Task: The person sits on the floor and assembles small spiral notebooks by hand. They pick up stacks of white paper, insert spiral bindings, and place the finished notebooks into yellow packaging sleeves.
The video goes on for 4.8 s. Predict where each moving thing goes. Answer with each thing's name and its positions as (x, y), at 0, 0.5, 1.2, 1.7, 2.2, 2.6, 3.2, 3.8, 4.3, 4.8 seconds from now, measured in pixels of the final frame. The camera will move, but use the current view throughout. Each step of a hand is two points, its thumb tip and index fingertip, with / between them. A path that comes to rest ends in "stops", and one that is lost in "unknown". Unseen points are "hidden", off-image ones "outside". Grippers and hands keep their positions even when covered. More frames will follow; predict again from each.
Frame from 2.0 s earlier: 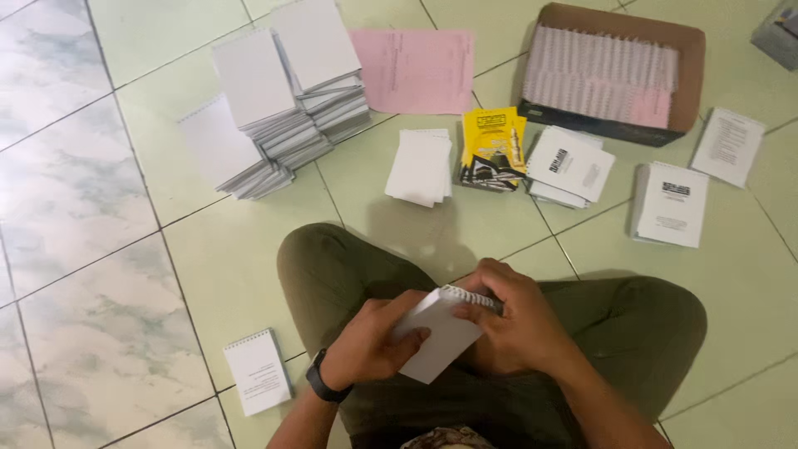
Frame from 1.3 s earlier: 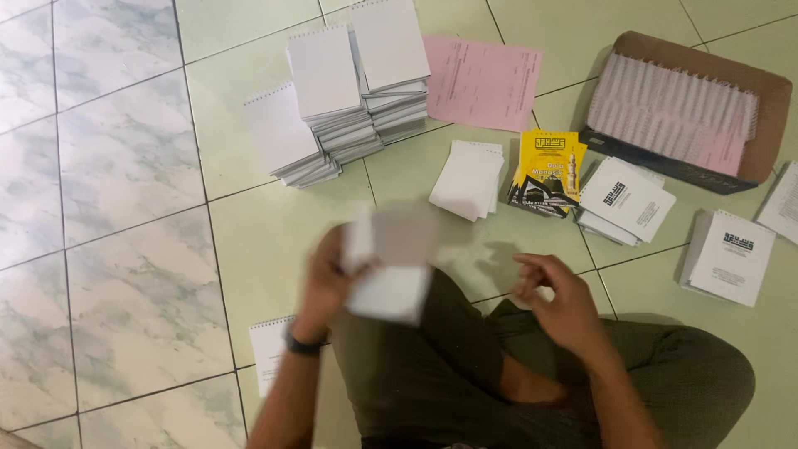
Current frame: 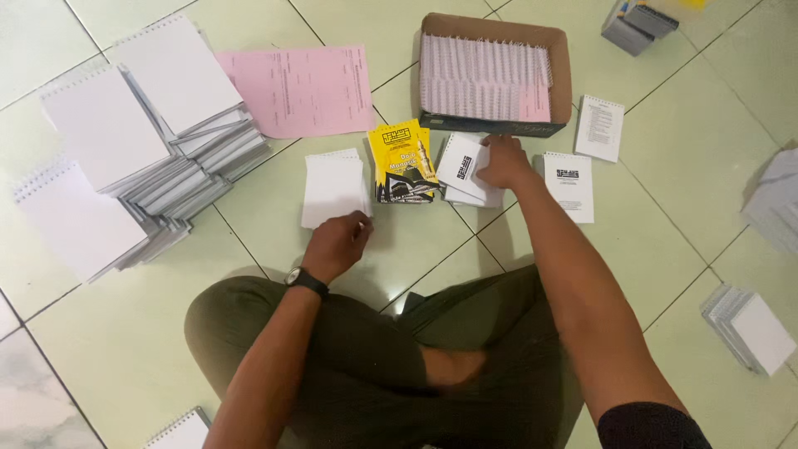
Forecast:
white printed page stack: (471, 167) (490, 209) (432, 227) (431, 232) (427, 222) (307, 201) (318, 200) (319, 202) (245, 181) (244, 182)
yellow printed cover: (405, 161) (405, 161) (405, 161) (405, 161) (405, 161) (400, 160) (413, 148) (428, 132) (284, 160) (286, 163)
blank white back cover: (334, 191) (334, 191) (334, 191) (334, 191) (334, 191) (334, 191) (334, 191) (334, 191) (334, 191) (328, 214)
left hand: (364, 229)/(367, 226) (403, 256)/(404, 236) (417, 235)/(415, 217) (411, 239)/(410, 227) (413, 234)/(406, 214) (310, 202)/(303, 189) (324, 197)/(318, 183) (328, 197)/(323, 183) (249, 169)/(244, 156) (252, 170)/(252, 165)
right hand: (478, 173)/(486, 145) (485, 223)/(506, 210) (439, 243)/(445, 228) (442, 244)/(444, 239) (428, 247)/(429, 231) (411, 181)/(433, 174) (423, 175)/(436, 165) (425, 162)/(431, 177) (344, 244)/(345, 233) (338, 228)/(336, 228)

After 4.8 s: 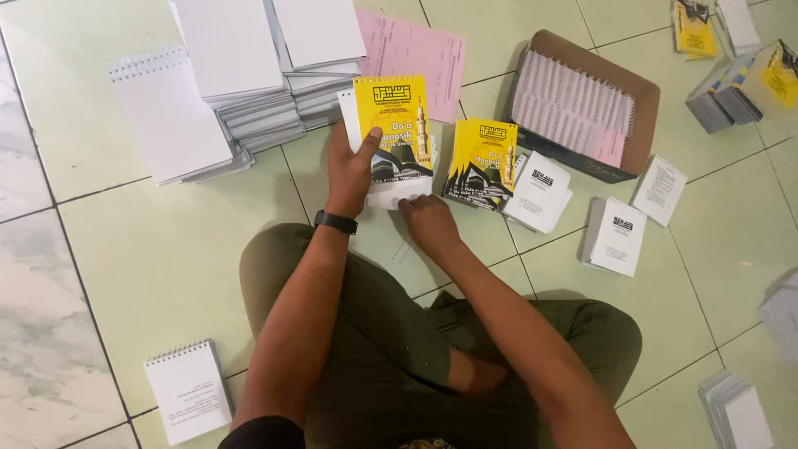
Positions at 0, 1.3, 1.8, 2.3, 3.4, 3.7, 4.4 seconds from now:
white printed page stack: (378, 135) (422, 179) (488, 226) (506, 243) (513, 236) (448, 169) (481, 228)
yellow printed cover: (394, 128) (435, 180) (469, 206) hidden hidden hidden hidden
blank white back cover: (400, 191) (494, 182) (502, 229) (507, 251) (516, 240) (450, 170) (484, 229)
left hand: (379, 126)/(374, 120) (422, 173)/(425, 161) (492, 223)/(482, 204) (484, 243)/(490, 227) (490, 242)/(491, 224) (438, 177)/(435, 155) (468, 227)/(479, 212)
right hand: (406, 207)/(402, 206) (496, 227)/(493, 187) (502, 239)/(513, 219) (505, 256)/(514, 243) (502, 253)/(511, 246) (440, 270)/(425, 239) (558, 239)/(564, 227)

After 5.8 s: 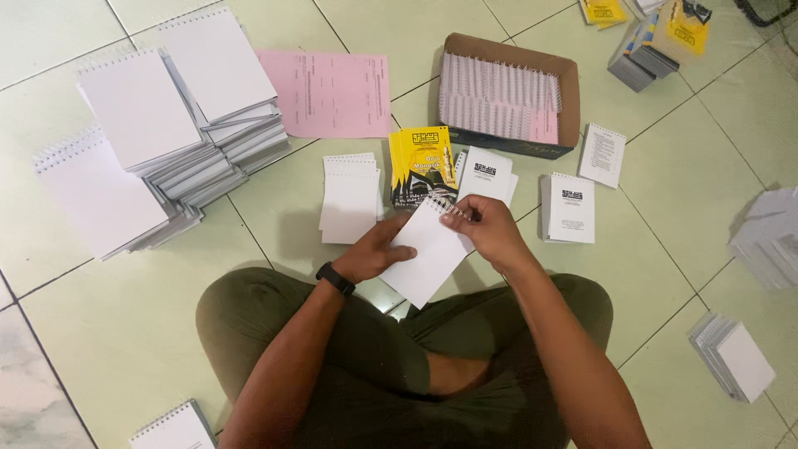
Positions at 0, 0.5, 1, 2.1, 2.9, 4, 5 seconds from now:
right hand: (443, 221)/(449, 217) (436, 215)/(440, 210) (435, 209)/(436, 207) (445, 221)/(450, 216) (445, 228)/(463, 219) (464, 233)/(479, 230) (456, 236)/(471, 232)

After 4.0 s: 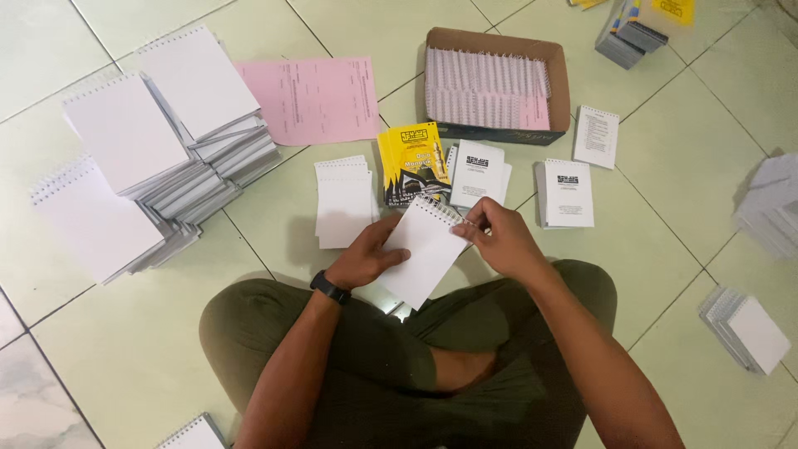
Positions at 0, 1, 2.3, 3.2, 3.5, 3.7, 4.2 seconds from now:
white printed page stack: (421, 253) (421, 253) (422, 260) (417, 234) (415, 235) (415, 234) (430, 240)
blank white back cover: (421, 253) (421, 253) (422, 260) (417, 234) (415, 235) (415, 234) (430, 240)
white wire spiral binding: (445, 212) (445, 213) (446, 220) (454, 236) stops
left hand: (409, 251)/(419, 222) (411, 251)/(422, 230) (412, 258)/(423, 231) (403, 231)/(418, 228) (405, 238)/(414, 233) (404, 238)/(415, 233) (406, 245)/(424, 233)
right hand: (455, 229)/(470, 225) (446, 233)/(461, 227) (432, 228)/(443, 217) (442, 250)/(456, 241) (448, 256)/(461, 255) (449, 262)/(458, 258) (450, 260)/(441, 257)

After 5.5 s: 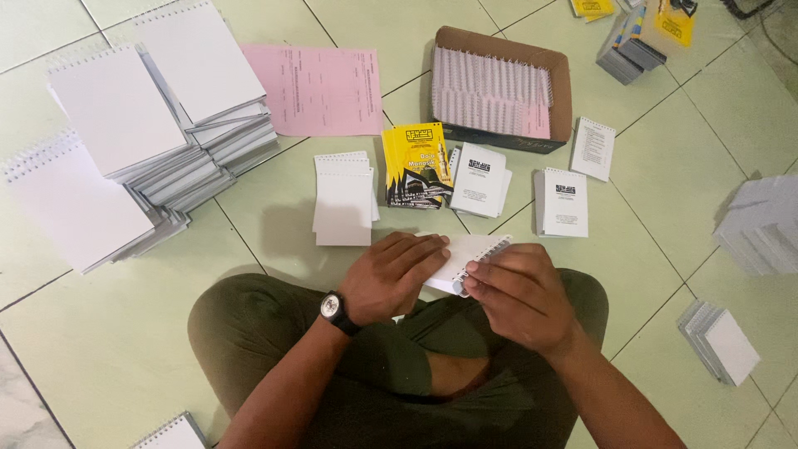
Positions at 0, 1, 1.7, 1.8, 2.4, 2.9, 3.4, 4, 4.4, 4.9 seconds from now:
white printed page stack: (459, 262) (439, 262) (452, 272) (452, 273) (438, 284) (436, 284) (435, 290) (435, 282) stops
blank white back cover: (459, 262) (439, 262) (452, 275) (452, 275) (438, 284) (436, 284) (435, 290) (435, 282) stops
white wire spiral binding: (485, 259) (486, 293) (480, 252) (483, 250) (469, 248) (467, 248) (474, 263) (469, 246) stops
left hand: (429, 266)/(453, 253) (435, 277)/(456, 277) (426, 278)/(444, 258) (427, 276)/(447, 257) (426, 281)/(444, 260) (427, 281)/(442, 256) (428, 286)/(437, 250) (427, 281)/(435, 244) (425, 279)/(437, 253) (437, 280)/(432, 235)
right hand: (464, 283)/(463, 285) (488, 294)/(487, 298) (469, 267)/(484, 247) (467, 265)/(484, 248) (479, 257)/(471, 254) (472, 263)/(475, 254) (463, 259)/(457, 248) (458, 257)/(457, 250) (469, 265)/(479, 262) (461, 254)/(469, 252)

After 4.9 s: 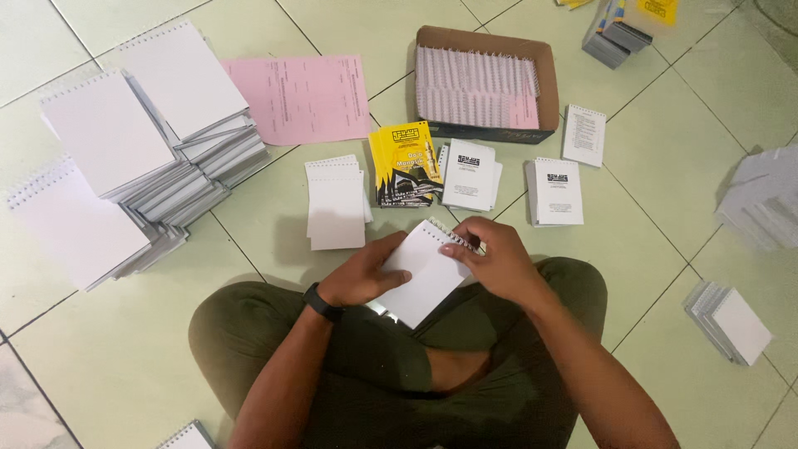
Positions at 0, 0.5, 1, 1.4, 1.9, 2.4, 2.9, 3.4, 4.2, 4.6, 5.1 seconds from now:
white printed page stack: (424, 273) (432, 243) (419, 223) (415, 227) (78, 239) (61, 225) (78, 221) stops
blank white back cover: (424, 273) (432, 245) (419, 227) (416, 229) (78, 239) (61, 225) (78, 221) stops
white wire spiral binding: (453, 236) (439, 223) (420, 215) (415, 213) outside (8, 192) (33, 187) stops
white printed page stack: (468, 173) (468, 173) (468, 173) (468, 173) (468, 173) (468, 173) (468, 173) (469, 175) (481, 199) (448, 224) (433, 226)
left hand: (420, 274)/(416, 231) (412, 251)/(414, 228) (402, 234)/(393, 211) (395, 243)/(390, 228) (97, 287)/(41, 285) (86, 242)/(16, 247) (100, 236)/(114, 228) (329, 243)/(327, 230) (397, 260)/(398, 234) (433, 229)/(427, 209) (414, 231)/(414, 219)
right hand: (444, 248)/(453, 245) (435, 243)/(458, 193) (426, 237)/(434, 213) (422, 242)/(427, 231) (406, 250)/(413, 231) (400, 258)/(404, 243) (458, 224)/(454, 224) (465, 191)/(497, 184) (475, 216)/(497, 200) (456, 243)/(459, 219) (442, 241)/(444, 227)

